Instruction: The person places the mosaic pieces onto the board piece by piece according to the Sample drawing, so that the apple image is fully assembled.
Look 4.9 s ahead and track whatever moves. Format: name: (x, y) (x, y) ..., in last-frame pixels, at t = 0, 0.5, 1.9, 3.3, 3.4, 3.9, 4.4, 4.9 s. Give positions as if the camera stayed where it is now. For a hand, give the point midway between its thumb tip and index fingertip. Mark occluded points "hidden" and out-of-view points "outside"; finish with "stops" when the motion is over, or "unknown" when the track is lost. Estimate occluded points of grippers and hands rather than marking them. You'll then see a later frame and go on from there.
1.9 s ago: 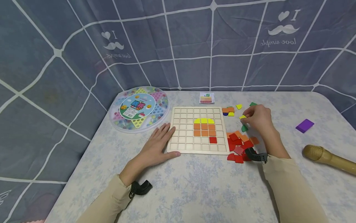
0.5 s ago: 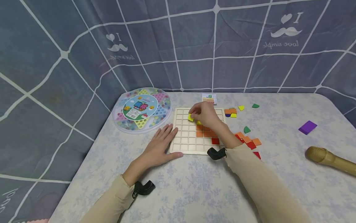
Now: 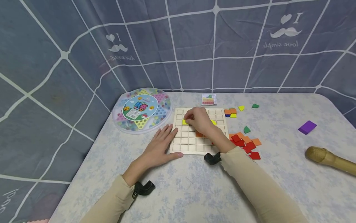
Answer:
orange square tile: (233, 111) (233, 111) (234, 114) (192, 128) stops
right hand: (183, 120) (196, 113) (231, 115) (188, 128) (189, 128) (214, 111) (224, 113) (224, 113)

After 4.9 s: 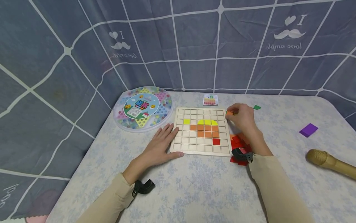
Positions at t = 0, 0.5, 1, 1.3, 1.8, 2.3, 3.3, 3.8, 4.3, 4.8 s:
orange square tile: (229, 114) (203, 123) (193, 132) stops
right hand: (226, 113) (199, 123) (189, 133) (188, 134) (211, 115) (227, 111) (228, 114) (227, 117) (228, 117) (222, 110)

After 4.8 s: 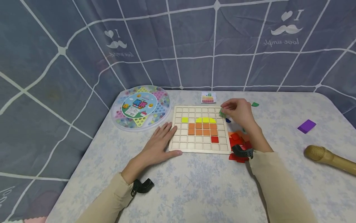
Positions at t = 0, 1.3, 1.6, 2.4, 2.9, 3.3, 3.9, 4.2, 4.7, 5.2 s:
green square tile: (222, 113) (199, 115) stops
green square tile: (232, 108) (232, 108) (232, 108) (230, 107) (211, 107) (205, 110) stops
right hand: (220, 108) (211, 108) (227, 105) (227, 106) (207, 108) (202, 111) (215, 108) (231, 111) (242, 125) (245, 128)

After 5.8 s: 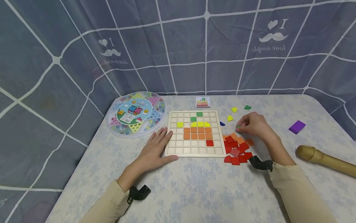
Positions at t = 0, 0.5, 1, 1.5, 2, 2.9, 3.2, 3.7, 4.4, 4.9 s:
green quarter-circle tile: (238, 128) (235, 125) (208, 112) (193, 114) stops
green quarter-circle tile: (248, 108) (248, 108) (248, 108) (248, 108) (248, 108) (248, 107) (246, 109) (236, 104) (202, 118) (199, 119)
right hand: (236, 129) (234, 121) (207, 110) (192, 111) (195, 110) (242, 107) (243, 108) (234, 104) (201, 116) (197, 117)

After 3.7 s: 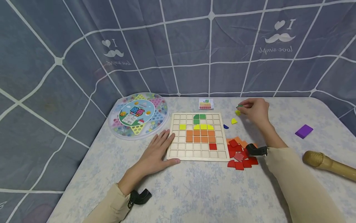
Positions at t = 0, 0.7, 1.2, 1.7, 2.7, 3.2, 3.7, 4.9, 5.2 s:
green quarter-circle tile: (240, 106) (205, 121) stops
yellow quarter-circle tile: (234, 121) (234, 121) (234, 121) (234, 121) (233, 121) (232, 120) (222, 119) (175, 129) (175, 128)
right hand: (238, 106) (204, 118) (200, 119) (197, 121) (229, 118) (229, 122) (220, 115) (173, 126) (173, 128)

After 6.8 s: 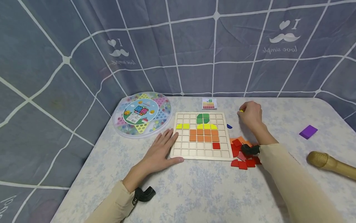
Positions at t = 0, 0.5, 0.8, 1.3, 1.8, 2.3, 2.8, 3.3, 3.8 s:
yellow quarter-circle tile: (241, 111) (237, 111) (218, 113) (196, 122) (192, 126) stops
right hand: (239, 111) (232, 110) (216, 108) (193, 118) (189, 124) (207, 119) (225, 125) stops

